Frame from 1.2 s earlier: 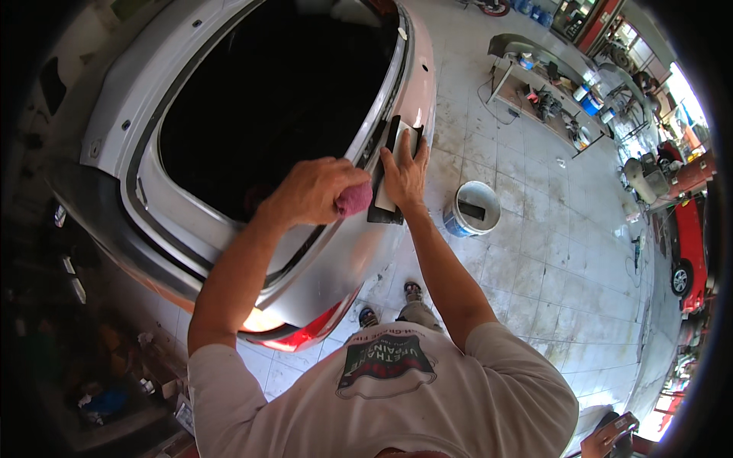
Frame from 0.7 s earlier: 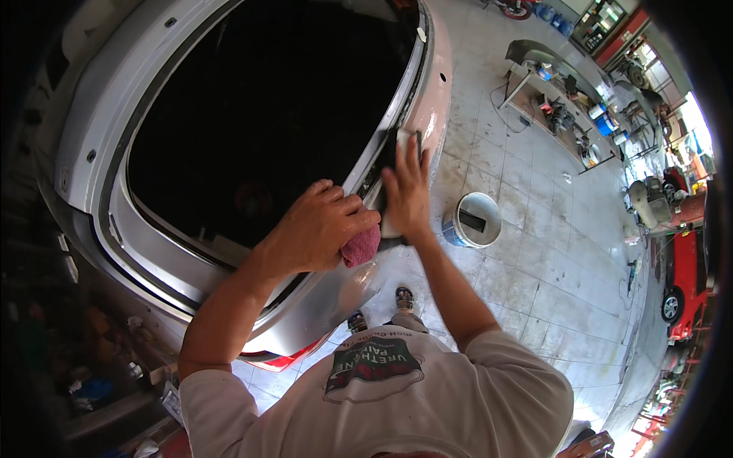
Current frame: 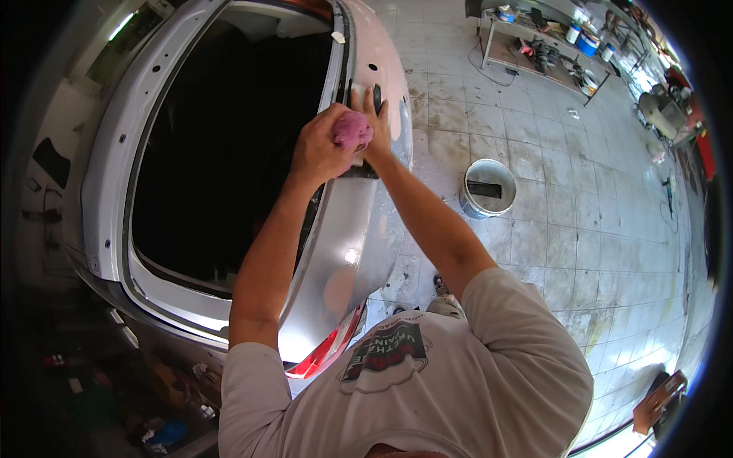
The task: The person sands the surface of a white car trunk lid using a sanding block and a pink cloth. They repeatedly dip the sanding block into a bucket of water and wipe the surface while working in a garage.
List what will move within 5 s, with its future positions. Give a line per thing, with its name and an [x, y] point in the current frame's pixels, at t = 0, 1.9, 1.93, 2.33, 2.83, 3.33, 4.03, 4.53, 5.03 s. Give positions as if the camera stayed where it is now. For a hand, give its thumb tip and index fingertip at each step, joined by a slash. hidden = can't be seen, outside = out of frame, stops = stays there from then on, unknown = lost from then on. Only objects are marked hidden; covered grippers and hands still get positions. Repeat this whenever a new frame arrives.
pink cloth: [352, 131] [324, 127] [323, 126] [330, 103] [328, 108] [320, 119] [302, 129] [304, 128] [318, 121]
white sanding block with black sandpaper: [363, 132] [373, 131] [370, 147] [393, 103] [391, 113] [383, 110] [357, 191] stops
left hand: [348, 139]/[347, 121] [327, 118]/[323, 107] [325, 120]/[319, 110] [341, 106]/[333, 98] [336, 109]/[327, 97] [322, 113]/[316, 103] [307, 121]/[303, 114] [311, 121]/[304, 115] [326, 122]/[312, 114]
right hand: [335, 142]/[338, 109] [362, 113]/[364, 103] [358, 125]/[358, 114] [376, 88]/[379, 86] [377, 89]/[376, 91] [369, 90]/[370, 87] [332, 170]/[345, 142] [335, 161]/[341, 136] [336, 167]/[340, 137]

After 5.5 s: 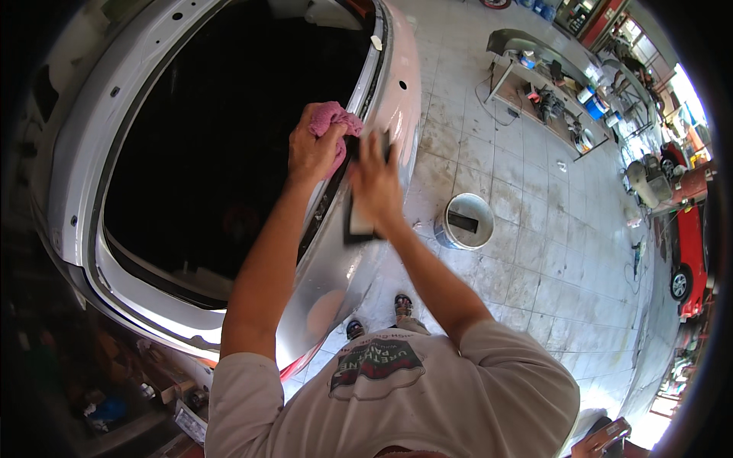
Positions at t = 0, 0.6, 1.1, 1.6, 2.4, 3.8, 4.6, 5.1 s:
pink cloth: [333, 124] [326, 127] [336, 124] [331, 129] [337, 126] [329, 130] [360, 178] [389, 130]
white sanding block with black sandpaper: [365, 192] [359, 214] [354, 225] [374, 215] [401, 148] [376, 230] [479, 389] [477, 359]
left hand: [341, 124]/[335, 112] [334, 125]/[334, 115] [342, 120]/[333, 106] [339, 124]/[333, 112] [343, 121]/[337, 108] [334, 125]/[328, 110] [363, 170]/[361, 160] [387, 128]/[393, 120]
right hand: [354, 166]/[364, 138] [341, 196]/[352, 167] [333, 209]/[346, 178] [359, 197]/[373, 170] [399, 119]/[409, 103] [363, 219]/[379, 190] [482, 373]/[480, 374] [484, 344]/[490, 335]

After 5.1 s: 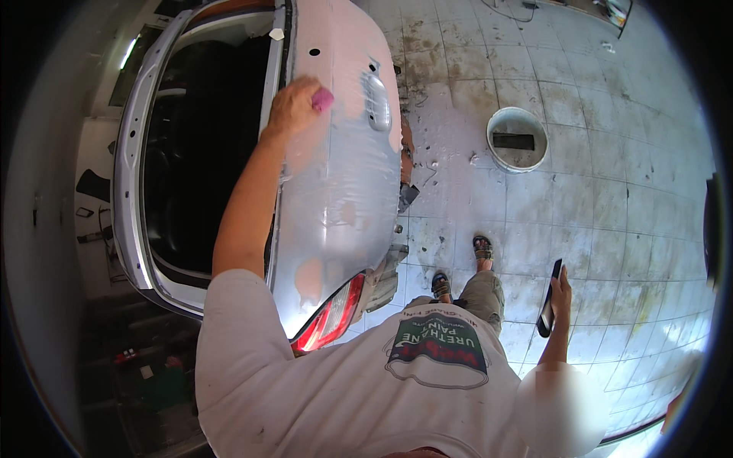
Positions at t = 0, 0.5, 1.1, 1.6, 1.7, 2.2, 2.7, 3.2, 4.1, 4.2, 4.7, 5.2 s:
pink cloth: [322, 101] [289, 236] [253, 332] [255, 334] [259, 335] [263, 326] [261, 305] [413, 201] [514, 107] [552, 78] [615, 33] [593, 22]
white sanding block with black sandpaper: [550, 299] [317, 232] [270, 305] [272, 307] [274, 306] [278, 302] [295, 284] [426, 214] [527, 128] [571, 101] [638, 64] [623, 45]
left hand: [319, 100]/[319, 91] [305, 229]/[296, 219] [260, 311]/[250, 298] [265, 314]/[254, 298] [266, 316]/[255, 301] [269, 307]/[255, 298] [272, 287]/[265, 283] [422, 201]/[412, 186] [525, 114]/[518, 112] [566, 85]/[556, 83] [625, 34]/[626, 39] [600, 23]/[599, 24]
right hand: [553, 279]/[562, 266] [319, 246]/[300, 197] [281, 157]/[306, 110] [293, 67]/[327, 36] [291, 84]/[325, 51] [292, 186]/[320, 132] [502, 305]/[518, 303] [549, 324]/[544, 329] [629, 201]/[622, 205] [645, 168]/[631, 168] [654, 68]/[626, 55] unknown

